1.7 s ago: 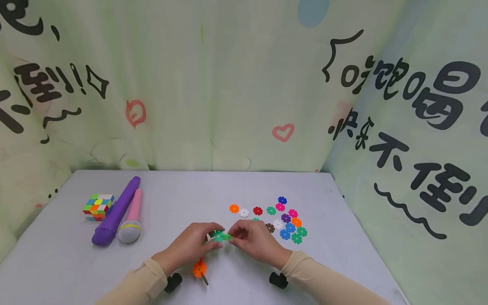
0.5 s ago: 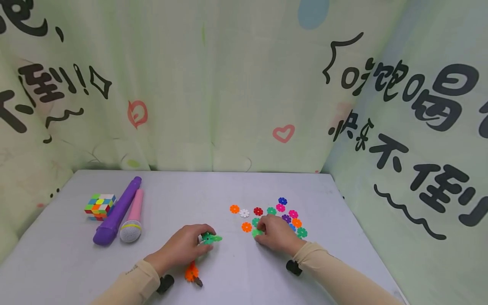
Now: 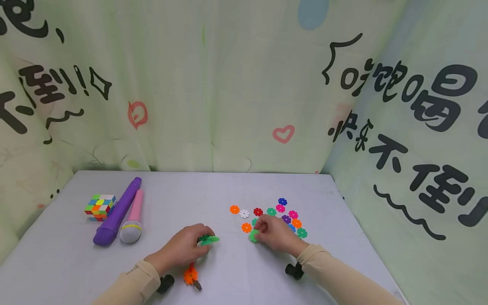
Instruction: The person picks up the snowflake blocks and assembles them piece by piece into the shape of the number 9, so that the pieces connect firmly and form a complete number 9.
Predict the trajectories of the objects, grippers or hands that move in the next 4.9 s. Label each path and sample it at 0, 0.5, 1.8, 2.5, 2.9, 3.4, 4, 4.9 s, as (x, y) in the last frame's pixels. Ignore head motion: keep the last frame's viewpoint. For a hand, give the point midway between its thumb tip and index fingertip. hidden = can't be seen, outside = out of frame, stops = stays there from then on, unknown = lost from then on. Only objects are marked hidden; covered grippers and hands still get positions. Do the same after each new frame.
light green snowflake block: (254, 236) (233, 238) (227, 240) stops
right hand: (261, 232) (242, 234) (235, 235) (234, 236) (235, 235) (237, 235) (236, 238) (236, 234)

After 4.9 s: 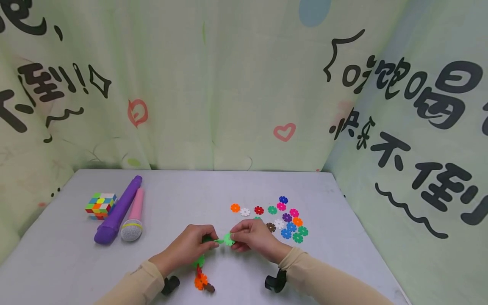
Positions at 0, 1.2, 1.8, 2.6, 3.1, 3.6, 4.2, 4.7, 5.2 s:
light green snowflake block: (228, 240) (223, 242) (222, 242) (220, 238) (219, 239) stops
orange snowflake block: hidden hidden hidden (247, 226) (248, 226) (242, 230) (227, 238) stops
right hand: (237, 232) (234, 237) (234, 237) (261, 223) (255, 226) (249, 229) (235, 238) stops

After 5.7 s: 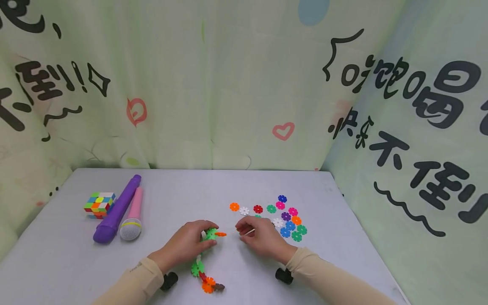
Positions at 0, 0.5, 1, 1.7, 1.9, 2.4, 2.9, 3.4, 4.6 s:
brown snowflake block: (270, 225) (270, 225) (270, 226) (243, 234) (233, 235) (227, 237) (226, 239) (226, 233) (225, 240)
right hand: (245, 231) (277, 227) (277, 226) (251, 230) (243, 231) (235, 232) (232, 233) (233, 229) (232, 234)

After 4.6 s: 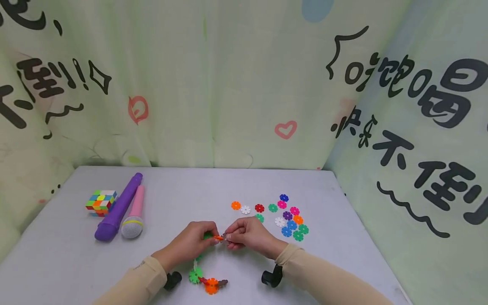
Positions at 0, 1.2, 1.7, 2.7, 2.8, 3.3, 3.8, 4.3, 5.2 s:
chain of interlocked snowflake blocks: (196, 274) (192, 270) (191, 268) (194, 264) stops
brown snowflake block: (226, 239) (218, 235) stops
green snowflake block: (259, 218) (258, 218) (259, 219) (227, 235) stops
right hand: (233, 233) (264, 219) (267, 218) (236, 234) stops

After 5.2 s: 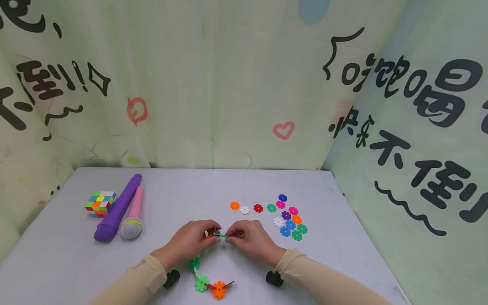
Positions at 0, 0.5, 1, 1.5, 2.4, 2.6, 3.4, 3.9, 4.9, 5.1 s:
green snowflake block: (223, 236) (222, 236) (221, 235) (219, 235) (218, 235) (218, 235) (218, 235) (217, 235) (212, 235) (211, 235)
green snowflake block: (297, 235) (297, 235) (296, 235) (296, 235) (273, 231) (245, 233) (229, 236) (224, 236) stops
right hand: (233, 237) (245, 235) (293, 230) (302, 235) (278, 227) (253, 229) (238, 230) (235, 232) (290, 230) (290, 231)

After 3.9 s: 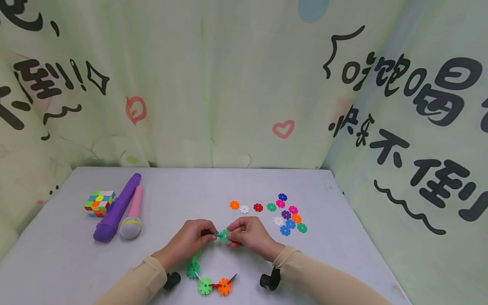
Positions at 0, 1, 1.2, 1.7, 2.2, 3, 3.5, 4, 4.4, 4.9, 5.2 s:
green snowflake block: (224, 236) (222, 235) (221, 235) (219, 234) (220, 234) (218, 232) (219, 232) (214, 233) (211, 233) stops
blue snowflake block: (285, 230) (284, 229) (284, 229) (284, 231) (241, 236) (227, 234) (226, 234) (224, 234) (220, 234) stops
right hand: (234, 231) (289, 228) (289, 230) (288, 229) (249, 235) (236, 234) (234, 236) (238, 235) (265, 230) (289, 226) (304, 224)

